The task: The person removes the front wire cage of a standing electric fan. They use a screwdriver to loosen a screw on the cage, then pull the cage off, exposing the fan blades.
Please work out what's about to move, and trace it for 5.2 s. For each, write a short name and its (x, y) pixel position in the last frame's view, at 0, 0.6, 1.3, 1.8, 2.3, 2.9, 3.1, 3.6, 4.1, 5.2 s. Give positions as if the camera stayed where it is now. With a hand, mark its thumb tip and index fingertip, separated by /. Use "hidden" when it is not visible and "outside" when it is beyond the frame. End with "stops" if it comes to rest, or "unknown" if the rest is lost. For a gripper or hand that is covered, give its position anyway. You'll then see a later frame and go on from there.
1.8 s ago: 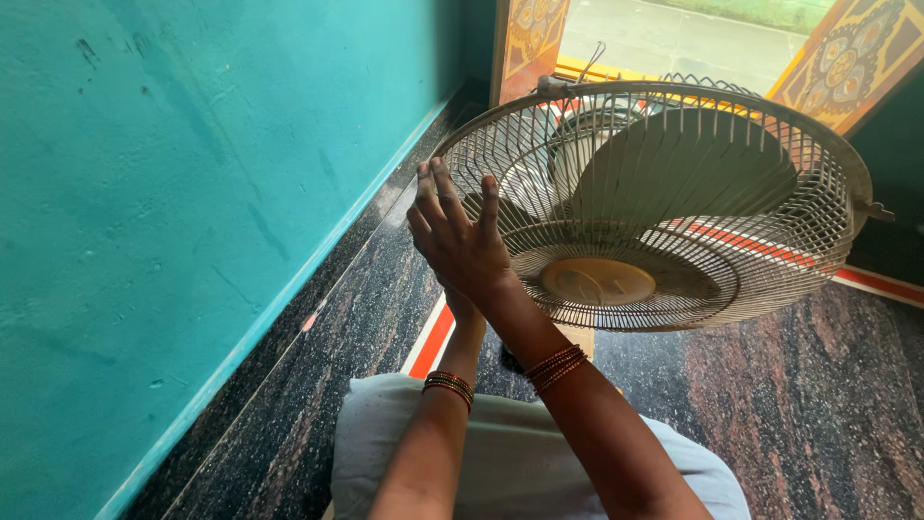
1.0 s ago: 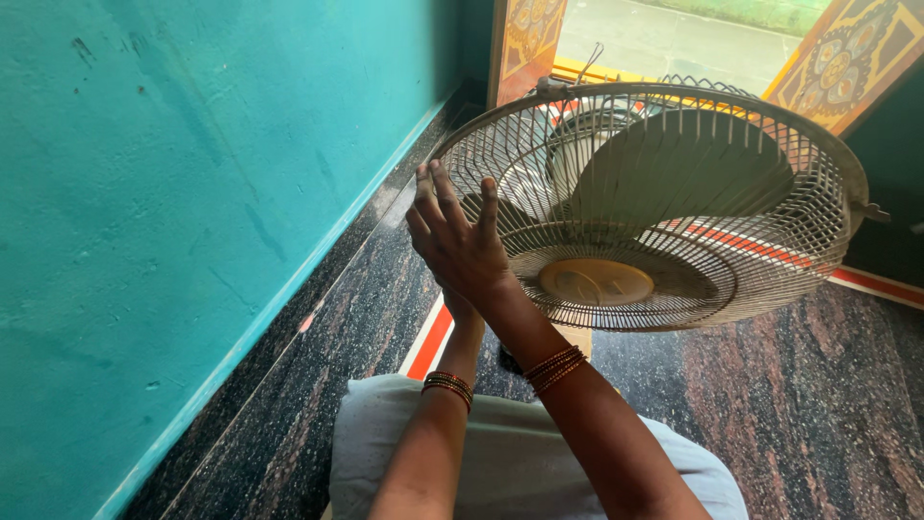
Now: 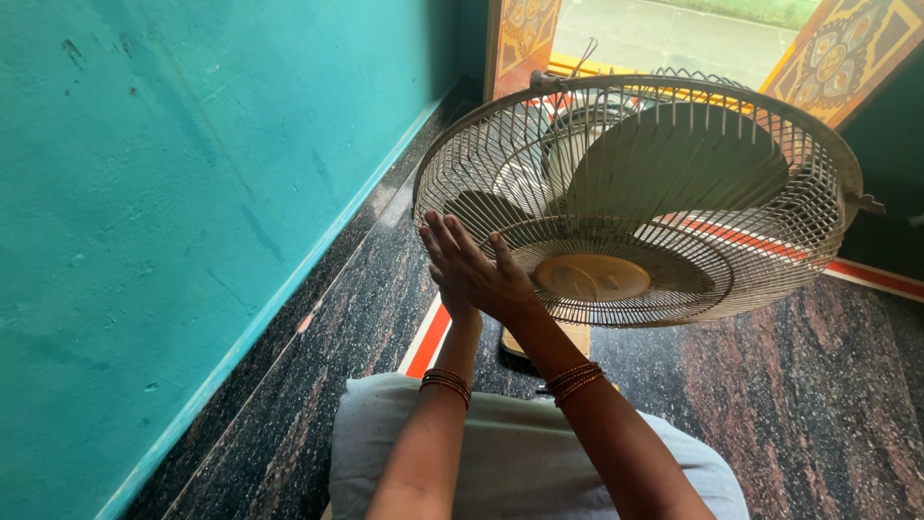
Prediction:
wire fan cage: (635, 201) (633, 192) (630, 194) (630, 194) (627, 194) (628, 195) (617, 193) (621, 189) (621, 189) (618, 199)
left hand: (478, 253)/(448, 232) (470, 254)/(448, 240) (532, 284)/(484, 264) (546, 313)/(510, 274) (468, 294)/(506, 284) (471, 292)/(505, 293) (472, 291)/(505, 292) (466, 290)/(494, 293) (550, 210)/(508, 151) (673, 132)/(635, 64)
right hand: (428, 267)/(422, 224) (465, 281)/(443, 259) (488, 295)/(463, 272) (509, 315)/(482, 294) (532, 326)/(509, 304) (567, 348)/(548, 321) (597, 359)/(578, 328) (614, 353)/(612, 335) (783, 302)/(787, 303) (728, 122)/(736, 95)

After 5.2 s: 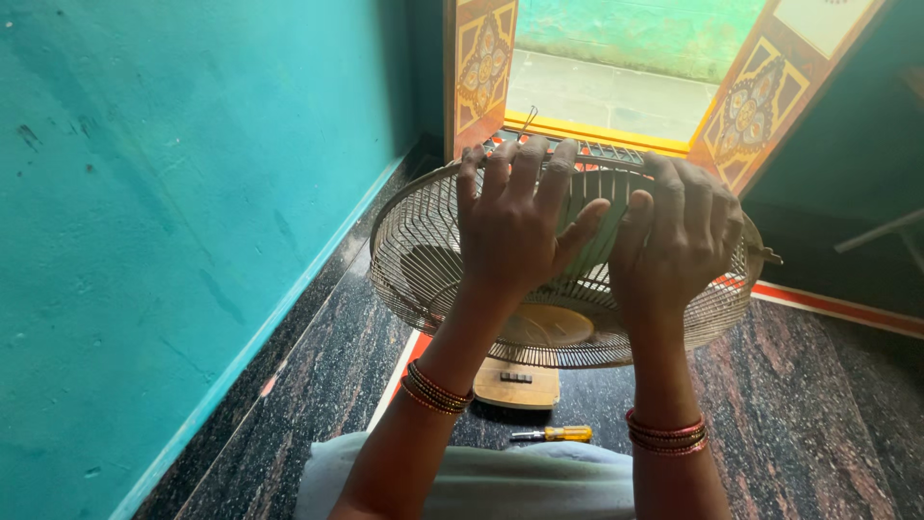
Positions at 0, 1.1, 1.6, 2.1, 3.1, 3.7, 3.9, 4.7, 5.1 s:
left hand: (603, 199)/(565, 143) (468, 161)/(475, 157) (491, 182)/(450, 149) (495, 185)/(458, 147) (491, 186)/(453, 148) (494, 189)/(452, 147) (494, 188)/(452, 149) (491, 189)/(467, 141) (494, 189)/(454, 142)
right hand: (648, 191)/(653, 166) (537, 160)/(543, 164) (473, 136)/(470, 138) (467, 147)/(477, 138) (472, 137)/(471, 123) (472, 142)/(472, 128) (467, 154)/(471, 128) (498, 139)/(484, 120) (480, 151)/(476, 119)

